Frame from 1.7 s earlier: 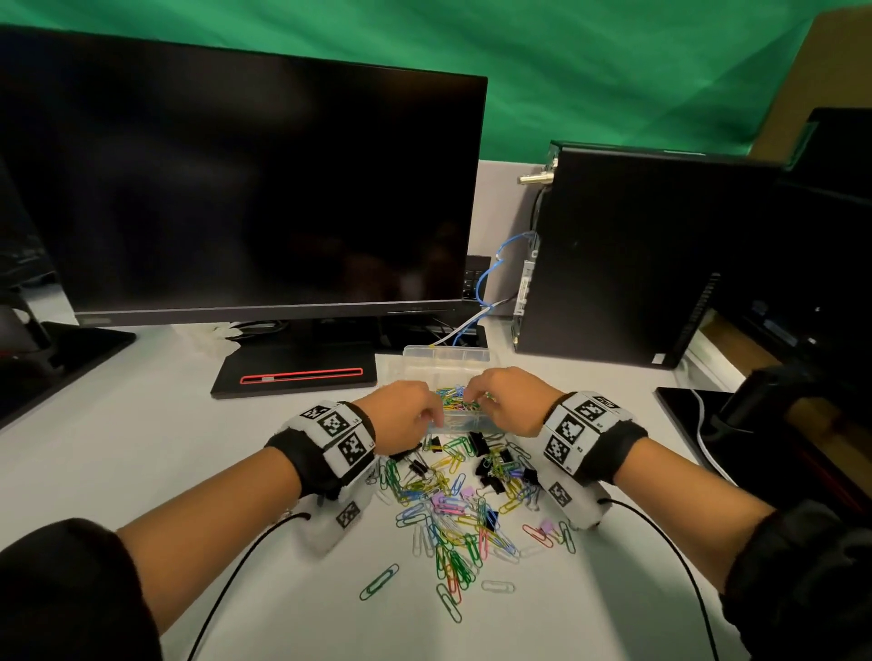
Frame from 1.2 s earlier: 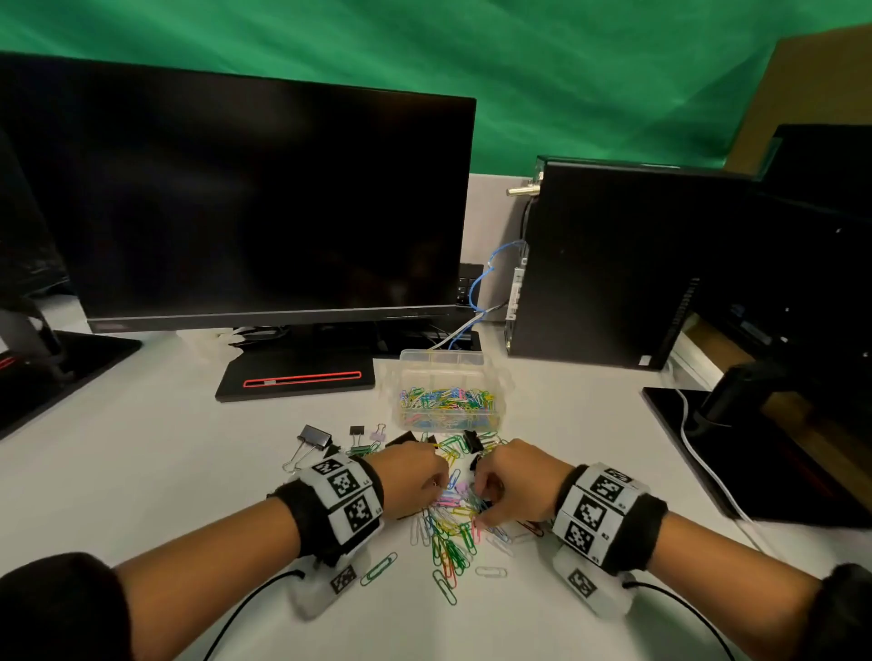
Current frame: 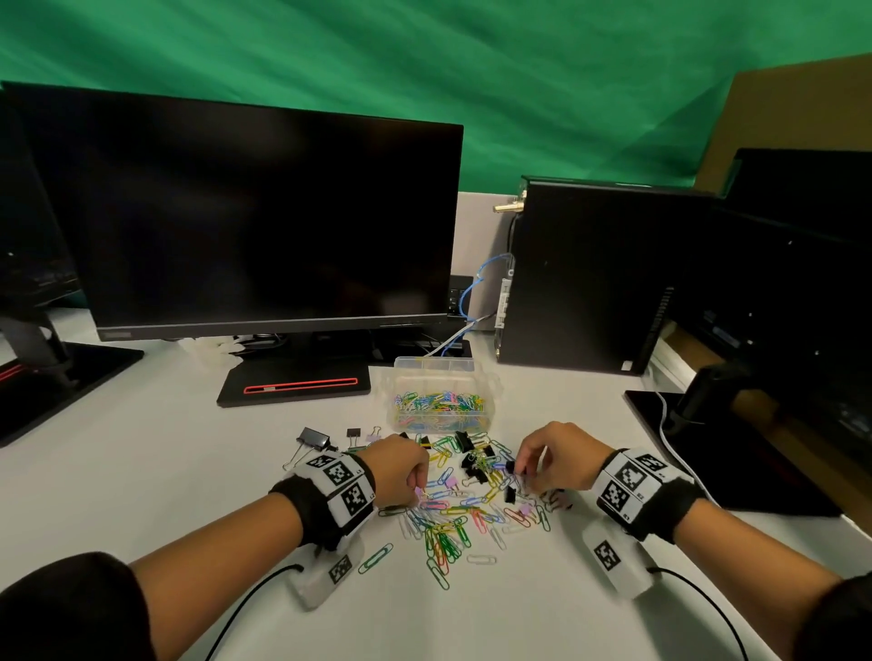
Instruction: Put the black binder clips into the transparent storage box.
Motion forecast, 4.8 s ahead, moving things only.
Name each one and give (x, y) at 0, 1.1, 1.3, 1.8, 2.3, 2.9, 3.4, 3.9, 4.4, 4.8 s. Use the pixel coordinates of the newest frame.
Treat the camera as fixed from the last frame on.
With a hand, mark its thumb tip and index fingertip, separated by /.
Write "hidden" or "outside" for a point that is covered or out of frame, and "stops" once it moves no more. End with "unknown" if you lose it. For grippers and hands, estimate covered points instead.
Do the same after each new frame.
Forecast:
bunch of colored paper clips: (447, 523) (447, 523) (447, 523) (447, 523) (447, 523) (447, 523) (432, 520) (435, 517) (439, 518) (438, 492)
left hand: (418, 489)/(420, 483) (336, 469)/(339, 480) (376, 459)/(384, 463) (438, 471)/(460, 474) (422, 453)/(424, 461) (339, 458)/(347, 442) (384, 548)/(389, 471) (442, 553)/(425, 490) (436, 544)/(427, 499) (421, 495)/(413, 485)
right hand: (525, 491)/(516, 478) (562, 467)/(560, 468) (515, 463)/(510, 462) (492, 489)/(474, 492) (484, 500)/(467, 488) (427, 503)/(403, 471) (464, 551)/(438, 486) (444, 527)/(438, 505) (451, 530)/(445, 504) (461, 487)/(468, 483)

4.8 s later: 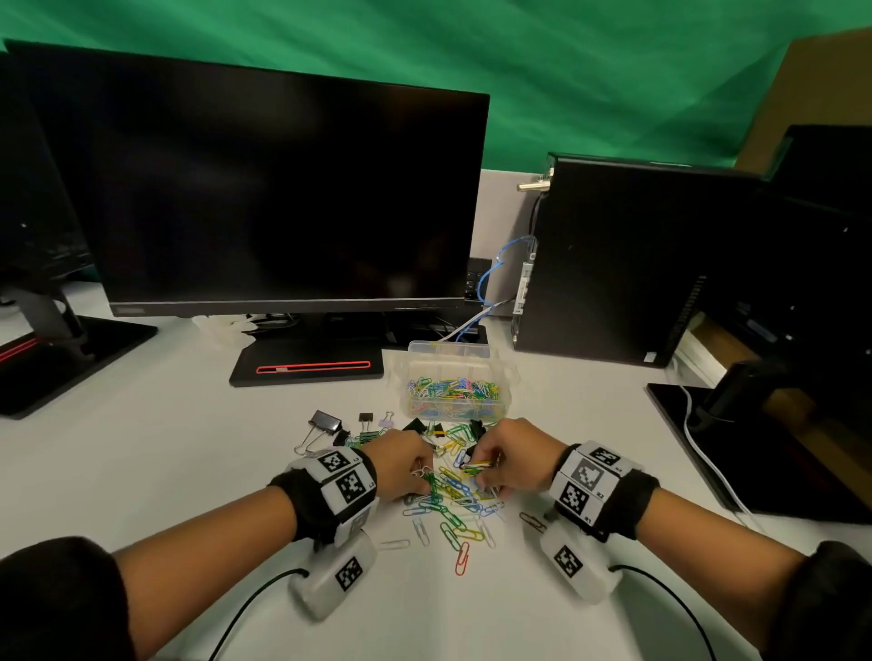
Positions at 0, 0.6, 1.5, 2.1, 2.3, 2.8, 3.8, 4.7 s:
bunch of colored paper clips: (450, 480) (451, 368) hidden hidden hidden hidden hidden hidden
bunch of colored paper clips: hidden (455, 498) (455, 498) (455, 498) (455, 498) (455, 498) (456, 517) (465, 507)
left hand: (434, 484)/(426, 474) (439, 375)/(434, 370) (435, 408)/(452, 415) (417, 442)/(423, 431) (414, 435)/(414, 426) (415, 447)/(434, 442) (448, 547)/(458, 488) (451, 514)/(442, 502)
right hand: (475, 477)/(482, 474) (475, 373)/(475, 367) (476, 408)/(460, 410) (469, 468)/(468, 461) (483, 470)/(484, 463) (465, 445)/(453, 425) (471, 550)/(451, 490) (470, 521)/(468, 508)

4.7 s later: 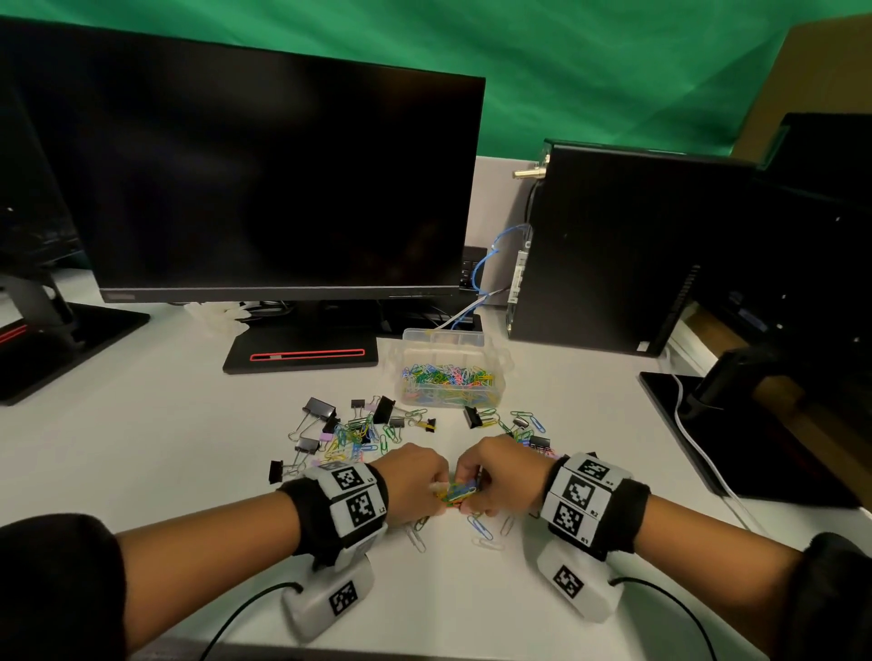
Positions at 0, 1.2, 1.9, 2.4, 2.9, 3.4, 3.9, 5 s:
bunch of colored paper clips: (458, 492) (452, 370) hidden hidden hidden hidden hidden hidden
bunch of green and blue paper clips: hidden (457, 504) (457, 504) (453, 508) (450, 514) (449, 518) (451, 521) (453, 486)
left hand: (443, 499)/(435, 487) (439, 358)/(437, 353) (434, 462)/(435, 448) (444, 543)/(455, 480) (407, 545)/(427, 485) (407, 545)/(430, 479) (438, 540)/(454, 491) (427, 473)/(425, 462)
right hand: (462, 505)/(460, 493) (486, 373)/(462, 375) (480, 454)/(461, 461) (481, 555)/(454, 475) (489, 543)/(465, 497) (482, 551)/(461, 487) (466, 557)/(451, 488) (475, 497)/(464, 496)

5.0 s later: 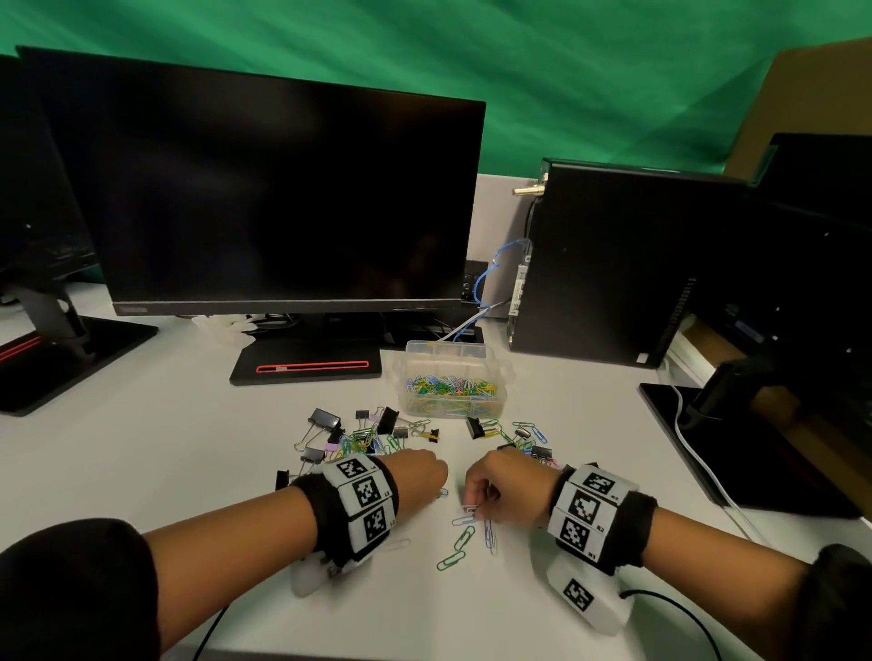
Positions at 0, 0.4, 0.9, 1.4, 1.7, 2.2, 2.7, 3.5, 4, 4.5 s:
bunch of green and blue paper clips: (456, 496) (459, 382) (460, 380) hidden hidden hidden hidden hidden hidden hidden
few green paper clips: (458, 549) (458, 549) (458, 549) (458, 549) (458, 549) (458, 549) (454, 529) (450, 531) (438, 516) (452, 539)
black binder clip: (515, 495) (515, 495) (515, 495) (525, 511) (531, 521) hidden hidden hidden hidden hidden
left hand: (431, 483)/(429, 472) (444, 386)/(441, 384) (449, 368)/(452, 370) (405, 515)/(426, 476) (411, 532)/(426, 493) (446, 532)/(433, 496) (446, 530)/(441, 515) (436, 525)/(440, 517) (426, 508)/(439, 501) (439, 534)/(450, 520)
right hand: (478, 507)/(468, 506) (481, 386)/(476, 382) (473, 373)/(470, 379) (508, 492)/(484, 497) (509, 531)/(489, 533) (485, 553)/(453, 505) (468, 533)/(465, 523) (488, 525)/(473, 524) (499, 528)/(480, 532) (498, 551)/(483, 545)

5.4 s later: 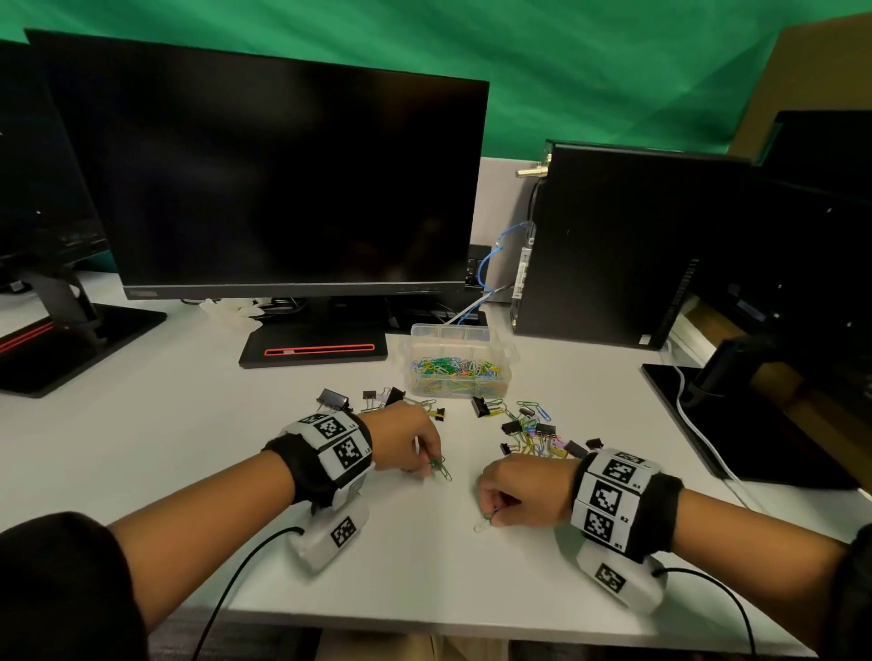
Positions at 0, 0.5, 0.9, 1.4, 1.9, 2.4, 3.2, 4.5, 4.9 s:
few green paper clips: (441, 469) (446, 363) hidden hidden hidden hidden hidden hidden hidden
black binder clip: (480, 408) (480, 408) (480, 408) (480, 408) (480, 408) (480, 408) (480, 408) (468, 418) (443, 419)
black binder clip: hidden (511, 428) (511, 428) (511, 428) (506, 429) (491, 425) (491, 425) (464, 428) (452, 435)
left hand: (424, 456)/(439, 458) (436, 360)/(444, 360) (440, 353)/(450, 344) (476, 410)/(474, 406) (469, 444)/(459, 442) (469, 443)/(464, 443) (439, 360)/(454, 356) (461, 417)/(474, 408) (443, 414)/(443, 419)
right hand: (491, 516)/(489, 513) (485, 378)/(480, 383) (487, 357)/(480, 363) (513, 391)/(510, 386) (522, 431)/(511, 419) (522, 396)/(518, 400) (490, 355)/(482, 362) (516, 402)/(503, 400) (514, 417)/(497, 409)

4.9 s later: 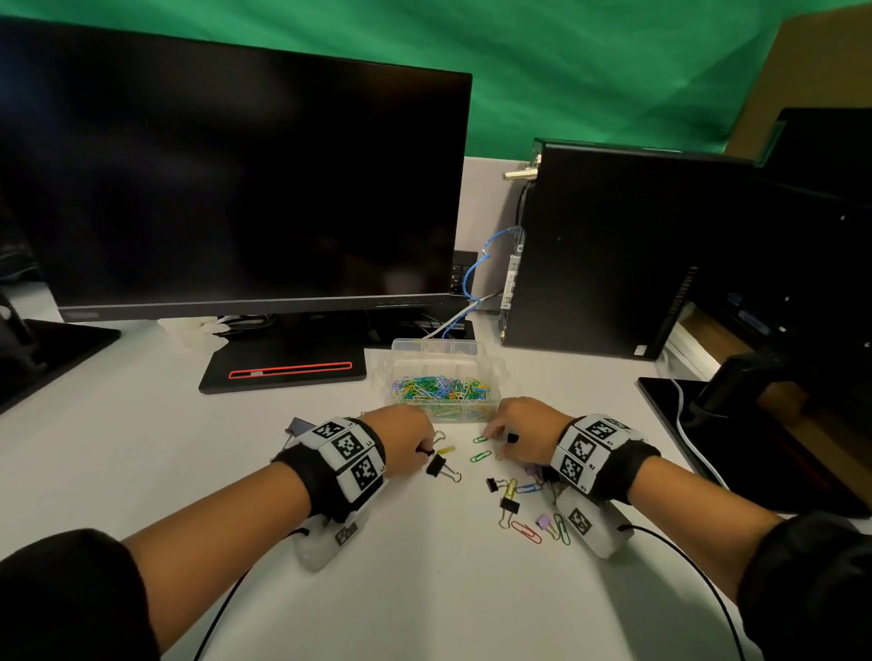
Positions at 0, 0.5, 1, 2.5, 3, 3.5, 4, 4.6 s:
left hand: (426, 445)/(426, 449) (446, 452)/(439, 442) (469, 432)/(470, 429) (475, 397)/(479, 376) (505, 480)/(511, 479) (498, 474)/(495, 463) (508, 472)/(503, 473) (533, 491)/(524, 470)
right hand: (504, 444)/(485, 435) (499, 451)/(488, 446) (504, 422)/(499, 422) (524, 435)/(520, 429) (533, 454)/(532, 447) (548, 460)/(537, 452) (536, 474)/(532, 463) (560, 479)/(546, 461)

